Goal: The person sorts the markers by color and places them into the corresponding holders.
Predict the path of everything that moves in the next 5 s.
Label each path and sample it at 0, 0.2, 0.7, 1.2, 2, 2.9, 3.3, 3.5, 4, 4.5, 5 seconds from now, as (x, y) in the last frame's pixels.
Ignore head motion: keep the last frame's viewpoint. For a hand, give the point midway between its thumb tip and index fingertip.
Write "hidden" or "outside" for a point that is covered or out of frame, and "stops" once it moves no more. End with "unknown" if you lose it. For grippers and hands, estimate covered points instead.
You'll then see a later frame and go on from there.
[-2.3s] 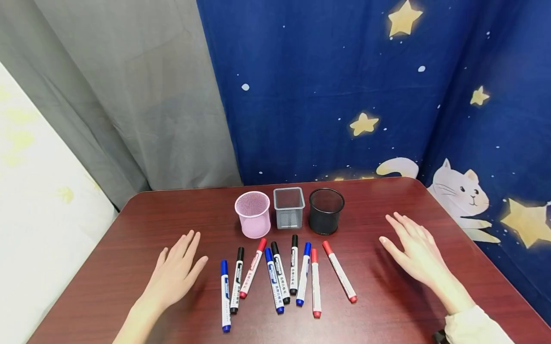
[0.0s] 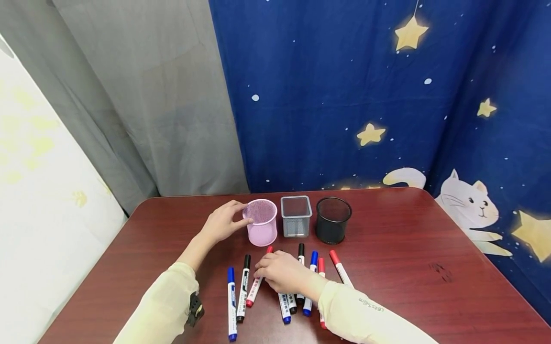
red whiteboard marker: (259, 277) (259, 277) (261, 281) (258, 276) (268, 264) (268, 213) (266, 202) (265, 200) (264, 194) (260, 197) (260, 202)
right hand: (255, 278) (255, 279) (257, 283) (251, 278) (258, 267) (259, 210) (257, 198) (256, 196) (255, 190) (252, 192) (253, 197)

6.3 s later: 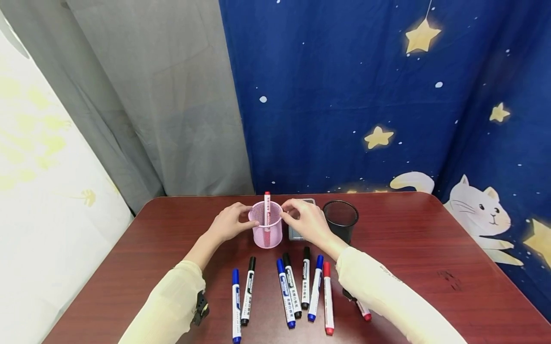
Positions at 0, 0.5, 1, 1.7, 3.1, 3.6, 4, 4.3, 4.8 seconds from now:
red whiteboard marker: (328, 297) (328, 297) (328, 297) (328, 297) hidden hidden hidden (324, 305) (312, 310)
right hand: (277, 212) (283, 236) (296, 268) (316, 292) unknown

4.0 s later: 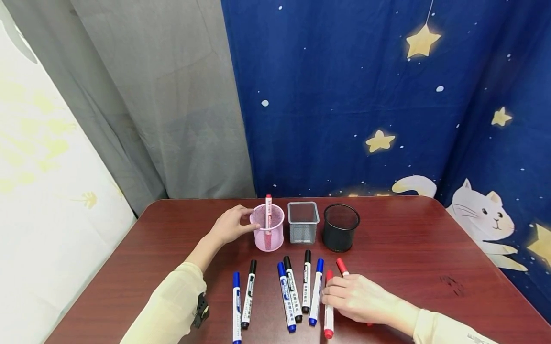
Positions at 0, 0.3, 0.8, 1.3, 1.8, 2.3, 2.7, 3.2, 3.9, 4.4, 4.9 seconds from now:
red whiteboard marker: hidden (325, 308) (312, 313) (303, 313) (300, 293) (303, 260) (307, 231) (303, 216) (295, 203) (287, 200) (285, 199)

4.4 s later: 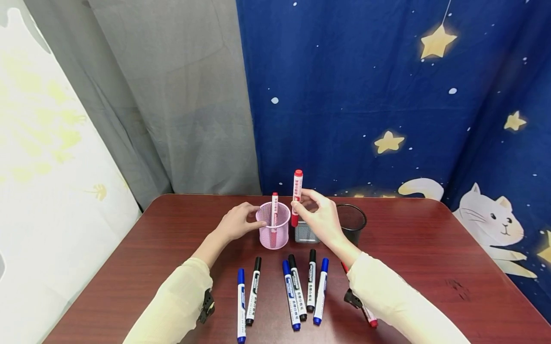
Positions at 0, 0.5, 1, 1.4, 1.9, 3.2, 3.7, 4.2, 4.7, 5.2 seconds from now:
red whiteboard marker: (296, 199) (293, 198) (291, 193) (283, 192) (273, 214) (269, 222) stops
right hand: (289, 199) (286, 197) (283, 192) (276, 191) (275, 196) (298, 217) (310, 236) (328, 261) (343, 280) (348, 288)

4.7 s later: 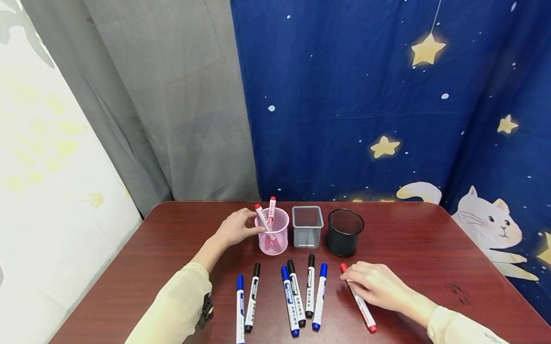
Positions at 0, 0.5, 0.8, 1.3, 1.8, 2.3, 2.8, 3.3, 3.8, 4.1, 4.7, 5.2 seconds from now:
red whiteboard marker: (358, 297) (358, 297) (358, 297) (356, 299) (355, 295) (354, 283) (348, 280) (344, 273) (335, 258) (332, 253) (323, 240) (311, 223)
right hand: (341, 283) (346, 291) (346, 296) (347, 296) (350, 291) (350, 283) (342, 282) (336, 275) (328, 264) (325, 257) (314, 244) (303, 228)

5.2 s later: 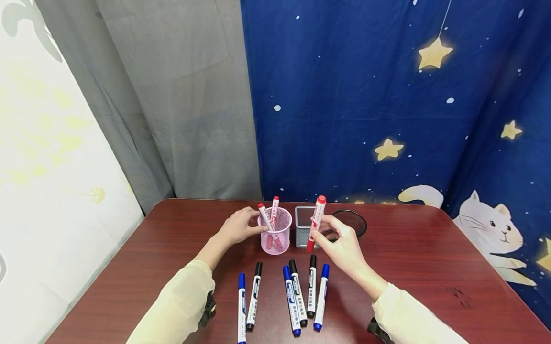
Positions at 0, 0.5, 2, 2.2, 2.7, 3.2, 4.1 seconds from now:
red whiteboard marker: (316, 224) (305, 214) (282, 200) (281, 201) (281, 222) stops
right hand: (308, 228) (297, 218) (275, 202) (274, 202) (281, 204) (312, 202) (318, 221)

